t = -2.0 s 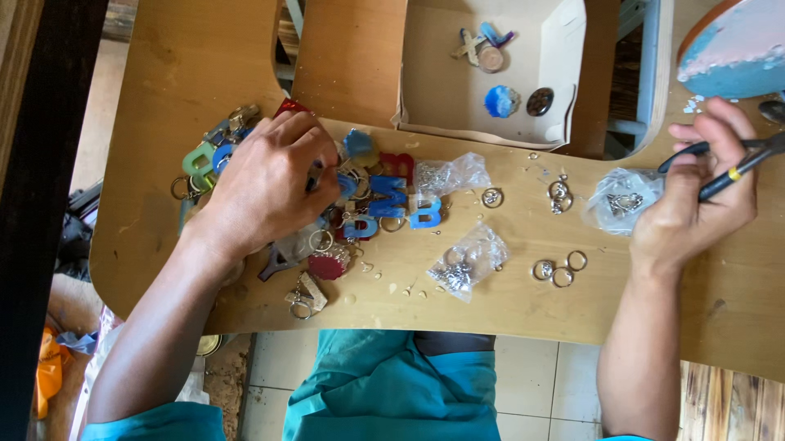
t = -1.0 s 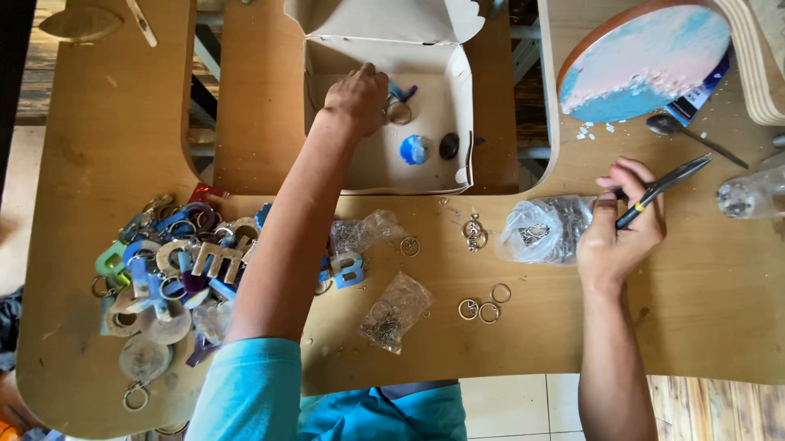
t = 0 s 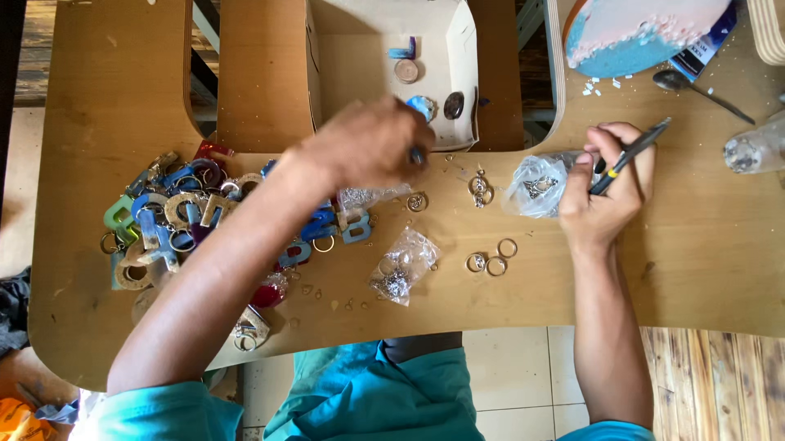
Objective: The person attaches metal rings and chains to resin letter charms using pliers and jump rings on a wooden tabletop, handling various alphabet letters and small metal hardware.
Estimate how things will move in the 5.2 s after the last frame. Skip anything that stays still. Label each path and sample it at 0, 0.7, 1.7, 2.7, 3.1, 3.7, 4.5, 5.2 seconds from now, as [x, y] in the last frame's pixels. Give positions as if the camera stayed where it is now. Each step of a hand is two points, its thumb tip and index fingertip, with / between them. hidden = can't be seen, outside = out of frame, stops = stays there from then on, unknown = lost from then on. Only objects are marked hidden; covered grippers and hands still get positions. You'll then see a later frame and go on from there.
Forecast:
black and yellow pliers: [626, 156] [617, 153] [454, 187] [449, 169] [450, 169] [448, 178] [448, 199] [449, 204]
blue and gold resin letter charm: [417, 156] hidden [367, 247] [370, 220] [378, 218] [384, 218] [381, 220] [387, 226]
metal key ring with chain: [417, 202] [417, 202] [417, 202] [434, 207] [436, 212] [431, 221] hidden hidden
left hand: [420, 163]/[425, 163] [406, 200]/[419, 200] [380, 256]/[375, 246] [402, 233]/[404, 223] [407, 235]/[415, 205] [419, 227]/[423, 213] [392, 217]/[402, 205] [403, 217]/[412, 210]
right hand: [592, 158]/[586, 134] [586, 161]/[581, 136] [431, 203]/[440, 189] [434, 209]/[432, 198] [441, 215]/[438, 201] [434, 220]/[433, 207] [409, 222]/[415, 203] [418, 215]/[423, 214]

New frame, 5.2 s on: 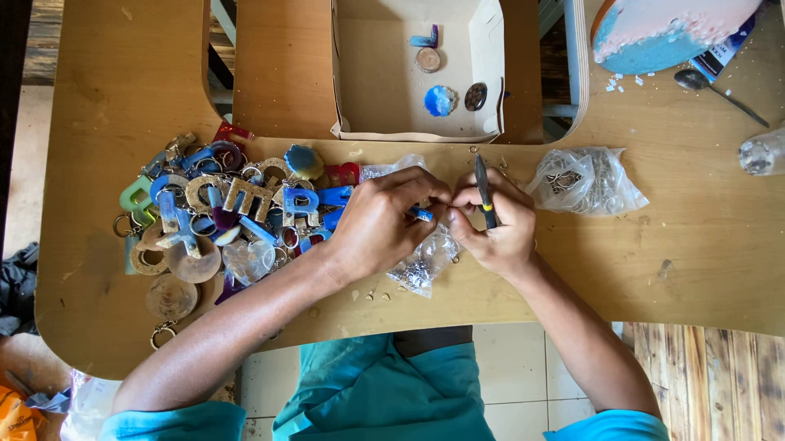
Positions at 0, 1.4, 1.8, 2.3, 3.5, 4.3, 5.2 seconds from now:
black and yellow pliers: [485, 194] [486, 201] [491, 193] [489, 196] [463, 198] stops
blue and gold resin letter charm: [422, 214] [415, 205] [420, 211] [420, 210] [389, 186] [408, 170] [411, 176]
metal key ring with chain: hidden hidden hidden hidden [436, 178] [431, 192] [425, 190]
left hand: [437, 206]/[448, 199] [435, 200]/[445, 187] [440, 204]/[448, 191] [438, 205]/[448, 195] [434, 179]/[432, 173] [418, 178]/[424, 160] [412, 176]/[428, 161]

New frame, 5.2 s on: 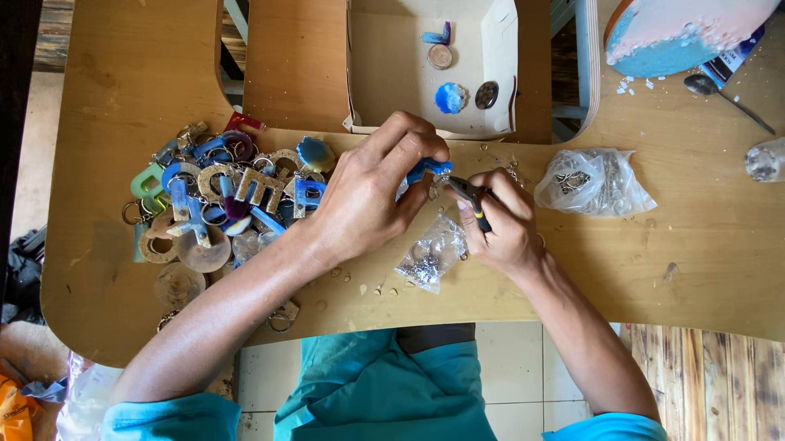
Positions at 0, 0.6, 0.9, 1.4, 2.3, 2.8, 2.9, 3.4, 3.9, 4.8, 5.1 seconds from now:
black and yellow pliers: [472, 197] [477, 190] [482, 188] [474, 195] [474, 201] [473, 206] [473, 207] [500, 198] [497, 180] [769, 125] [773, 116]
blue and gold resin letter charm: [428, 169] [432, 165] [462, 172] [445, 201] [458, 209] [461, 214] [464, 217] [430, 210] hidden hidden [282, 193]
metal key ring with chain: [438, 185] [452, 168] [448, 172] [441, 180] hidden hidden hidden [393, 194] hidden hidden hidden
left hand: [429, 170]/[447, 155] [443, 178]/[441, 146] [459, 191]/[444, 151] [440, 173]/[441, 167] [452, 188]/[454, 182] [455, 187]/[455, 185] [457, 191]/[456, 188] [414, 198]/[410, 190] [277, 190]/[270, 182] [440, 107]/[455, 62] [460, 115]/[455, 82]
right hand: [462, 192]/[459, 198] [470, 189]/[462, 192] [473, 184]/[473, 196] [472, 188]/[471, 201] [462, 195]/[457, 169] [463, 206]/[467, 216] [461, 211]/[462, 214] [473, 198]/[459, 179] [465, 190]/[454, 170] [732, 117]/[715, 99] [736, 109]/[717, 96]

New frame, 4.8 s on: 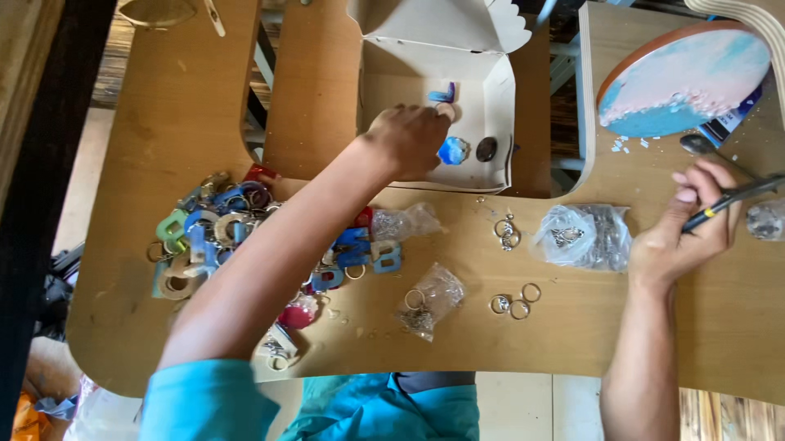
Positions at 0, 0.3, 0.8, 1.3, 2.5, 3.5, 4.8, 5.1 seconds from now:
black and yellow pliers: [729, 200] [735, 190] [711, 191] [692, 196] [626, 206] [542, 227] [495, 239] [496, 238]
round blue and white resin charm: [453, 151] [453, 151] hidden hidden hidden hidden [436, 207] [436, 210]
metal key ring with chain: [505, 232] [505, 232] [505, 232] [505, 232] [506, 254] [493, 244] [481, 219] [480, 221]
left hand: [433, 157]/[448, 117] [454, 161]/[451, 130] [451, 130]/[455, 130] [490, 211]/[496, 214] [507, 248]/[517, 242] [468, 230]/[469, 222] [477, 219]/[482, 214] [479, 220]/[484, 215]
right hand: [694, 190]/[681, 170] [699, 181]/[685, 166] [678, 184]/[663, 166] [662, 193]/[648, 174] [582, 208]/[575, 190] [494, 241]/[499, 236] [492, 242]/[473, 230] [495, 240]/[476, 235]

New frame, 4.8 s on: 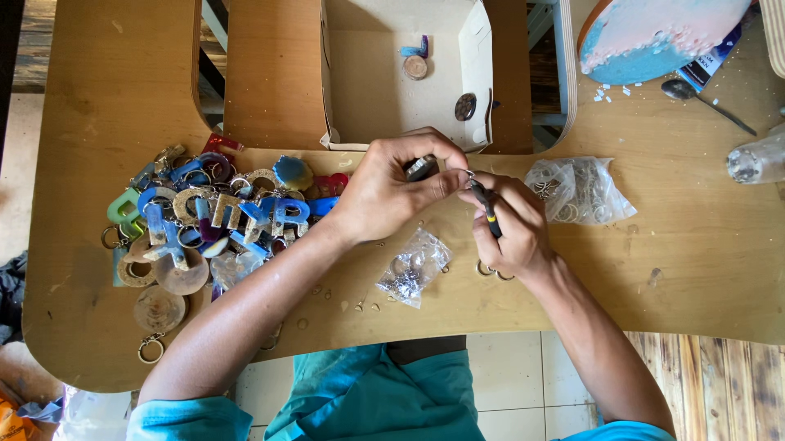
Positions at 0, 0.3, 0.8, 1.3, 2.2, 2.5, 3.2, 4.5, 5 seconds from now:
black and yellow pliers: [486, 202] [487, 202] [490, 200] [479, 203] [485, 200] [487, 199] [491, 192] [470, 215] [470, 216]
round blue and white resin charm: [421, 168] [421, 170] [421, 173] hidden hidden [423, 192] [421, 185] [427, 191] [426, 193]
metal key ring with chain: [470, 180] [469, 182] [471, 179] [440, 198] hidden hidden hidden [422, 220] [419, 219]
left hand: [465, 179]/[470, 173] [467, 179]/[473, 174] [466, 179]/[469, 173] [439, 185]/[441, 182] [454, 183]/[442, 190] [455, 182]/[446, 193] [456, 175]/[462, 180] [440, 159]/[457, 139] [442, 162]/[460, 146]
right hand: [483, 205]/[462, 195] [485, 204]/[465, 200] [488, 201]/[465, 199] [483, 208]/[482, 215] [494, 208]/[498, 211] [498, 204]/[502, 210] [498, 198]/[499, 203] [469, 212]/[482, 218] [469, 215]/[483, 221]

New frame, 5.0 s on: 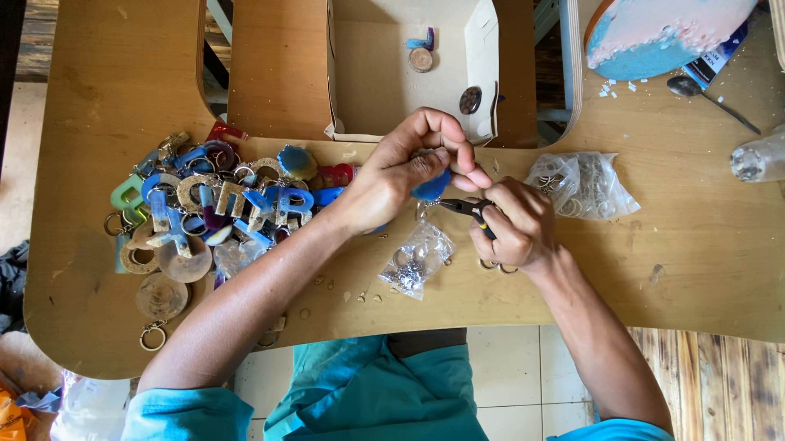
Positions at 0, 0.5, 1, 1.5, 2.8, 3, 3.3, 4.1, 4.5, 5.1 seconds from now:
black and yellow pliers: [473, 209] [470, 210] [470, 210] [471, 209] [489, 191] [488, 190] [490, 188] [488, 194] [498, 190] [494, 185]
round blue and white resin charm: [430, 184] [430, 185] [428, 183] [428, 185] [453, 182] [451, 184] [452, 184] [453, 191] [425, 189] [251, 188]
left hand: [447, 153]/[466, 137] [447, 154]/[466, 141] [449, 155]/[467, 144] [447, 155]/[466, 143] [458, 176]/[461, 169] [458, 175]/[459, 168] [459, 175]/[459, 169] [460, 179]/[461, 172] [436, 184]/[436, 177] [255, 161]/[263, 150]
right hand: [472, 208]/[486, 215] [470, 211]/[484, 217] [472, 212]/[486, 219] [473, 211]/[486, 220] [488, 192]/[491, 196] [489, 192]/[479, 179] [490, 189]/[481, 178] [487, 201]/[487, 204] [487, 193]/[475, 175] [481, 190]/[472, 172]

